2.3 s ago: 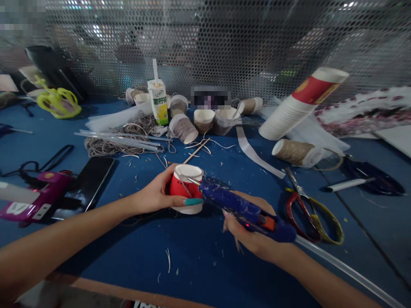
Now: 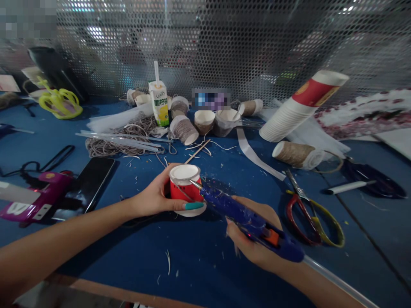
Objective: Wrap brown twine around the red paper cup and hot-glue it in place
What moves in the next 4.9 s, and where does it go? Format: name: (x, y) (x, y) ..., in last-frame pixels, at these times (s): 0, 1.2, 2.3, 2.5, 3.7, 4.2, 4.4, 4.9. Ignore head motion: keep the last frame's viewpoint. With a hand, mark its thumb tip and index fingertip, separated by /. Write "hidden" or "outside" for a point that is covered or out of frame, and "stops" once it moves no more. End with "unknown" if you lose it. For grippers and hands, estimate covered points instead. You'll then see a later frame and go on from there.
blue hot glue gun: (247, 222) (251, 218) (253, 208) (252, 175) (239, 176) stops
brown twine strand: (182, 191) (179, 192) (179, 195) (183, 190) (188, 180) stops
left hand: (190, 209)/(190, 171) (188, 210)/(191, 171) (188, 210)/(192, 173) (189, 206)/(189, 163) (180, 191)/(193, 172) (182, 184)/(193, 172) (181, 185)/(193, 172) (182, 189)/(193, 174)
right hand: (228, 217)/(236, 224) (230, 216)/(242, 227) (231, 206)/(242, 220) (236, 177)/(248, 187) (216, 221)/(205, 219) (222, 217)/(215, 216) (225, 217)/(220, 218) (227, 214)/(221, 218)

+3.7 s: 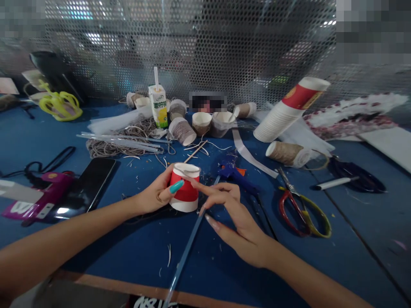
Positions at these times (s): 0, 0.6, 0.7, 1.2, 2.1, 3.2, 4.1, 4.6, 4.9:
red paper cup: (185, 187) (185, 188) (185, 190) (185, 193) (186, 198) (188, 200) (189, 200) (186, 196) (185, 194)
brown twine strand: (187, 177) (189, 177) (188, 178) (189, 180) (189, 184) (190, 188) (190, 189) (189, 186) (187, 185)
left hand: (181, 186)/(191, 170) (182, 181)/(192, 170) (181, 181)/(192, 170) (182, 185)/(192, 172) (189, 208)/(197, 180) (191, 211)/(197, 179) (194, 217)/(198, 182) (187, 215)/(195, 180) (185, 212)/(192, 178)
right hand: (213, 214)/(204, 212) (219, 210)/(213, 209) (222, 210)/(217, 210) (224, 207)/(218, 211) (229, 205)/(225, 210) (235, 208)/(228, 218) (220, 214)/(211, 222) (221, 217)/(209, 222) (240, 184)/(251, 174)

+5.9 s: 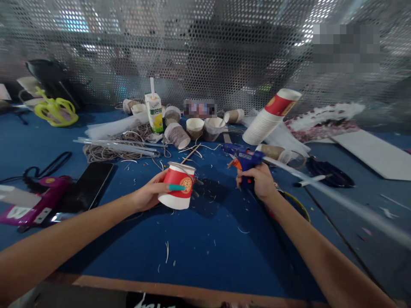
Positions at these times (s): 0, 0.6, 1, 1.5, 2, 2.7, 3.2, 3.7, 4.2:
blue hot glue gun: (245, 157) (240, 183) (236, 186) (236, 188) (234, 191) stops
left hand: (175, 189)/(186, 173) (183, 190)/(183, 172) (185, 192)/(185, 172) (181, 195)/(187, 173) (182, 199)/(187, 175) (180, 198)/(189, 173) (177, 196)/(188, 175) (179, 199)/(186, 175) (176, 197)/(188, 174)
right hand: (240, 171)/(236, 166) (216, 191)/(225, 204) (215, 188)/(233, 216) (214, 192)/(234, 218) (214, 194)/(231, 218) stops

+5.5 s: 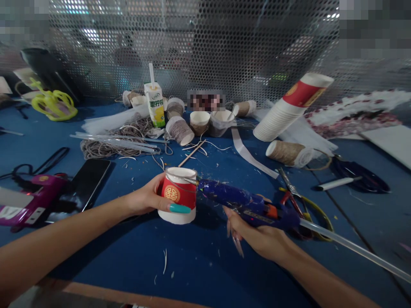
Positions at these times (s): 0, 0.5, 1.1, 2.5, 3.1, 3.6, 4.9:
red paper cup: (179, 195) (179, 195) (178, 195) (178, 194) (177, 193) (177, 187) (186, 187)
blue hot glue gun: (247, 204) (248, 204) (248, 203) (252, 203) (253, 203) (264, 196) (243, 176)
left hand: (175, 209)/(190, 179) (174, 206)/(192, 180) (176, 209)/(193, 184) (170, 204)/(191, 181) (165, 203)/(190, 183) (170, 197)/(186, 177) (190, 209)/(187, 167)
right hand: (223, 205)/(239, 231) (222, 207)/(239, 230) (222, 207)/(239, 230) (223, 205)/(241, 231) (223, 205)/(241, 230) (229, 194)/(243, 222) (216, 225)/(205, 231)

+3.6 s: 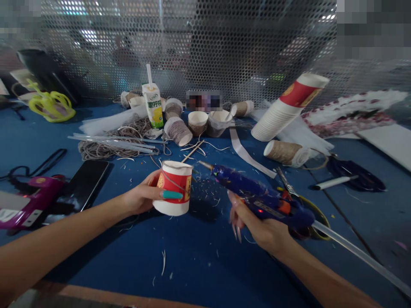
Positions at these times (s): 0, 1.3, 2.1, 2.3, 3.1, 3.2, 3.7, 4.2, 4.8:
red paper cup: (174, 187) (184, 188) (185, 188) stops
blue hot glue gun: (260, 196) (240, 176) stops
brown twine strand: (173, 182) (185, 180) (185, 182) (186, 183) (187, 185) (187, 185) (188, 189) (190, 192) (187, 187)
left hand: (168, 197)/(183, 177) (188, 210)/(185, 167) (189, 208)/(187, 170) (189, 210)/(186, 172) (191, 212)/(188, 174) (191, 212)/(188, 174) (192, 213)/(187, 175) (192, 217)/(189, 176) (192, 212)/(185, 174)
right hand: (226, 194)/(240, 222) (213, 225)/(202, 231) (213, 216)/(206, 226) (213, 219)/(204, 226) (213, 219)/(202, 224) (213, 220)/(204, 227) (211, 228)/(201, 233) (213, 223)/(203, 230) (226, 216)/(216, 215)

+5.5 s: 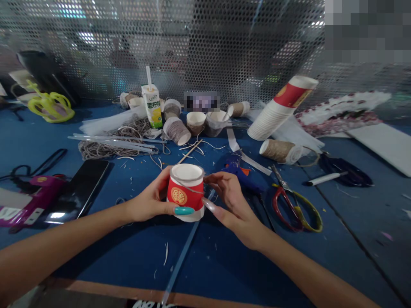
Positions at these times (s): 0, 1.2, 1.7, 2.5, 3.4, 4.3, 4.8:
red paper cup: (186, 192) (181, 177) (184, 189) (186, 192) (188, 194) (189, 200) (188, 198)
brown twine strand: (195, 191) (203, 188) (207, 182) (202, 191) (203, 192) (202, 194) (197, 189)
left hand: (185, 210)/(187, 176) (180, 191)/(178, 165) (187, 205)/(187, 175) (190, 209)/(188, 180) (191, 215)/(189, 183) (190, 222)/(194, 185) (190, 213)/(196, 183)
right hand: (207, 203)/(211, 178) (229, 207)/(240, 212) (227, 186)/(231, 174) (208, 202)/(209, 192) (214, 193)/(212, 206) (211, 181)/(211, 194) (231, 225)/(218, 224)

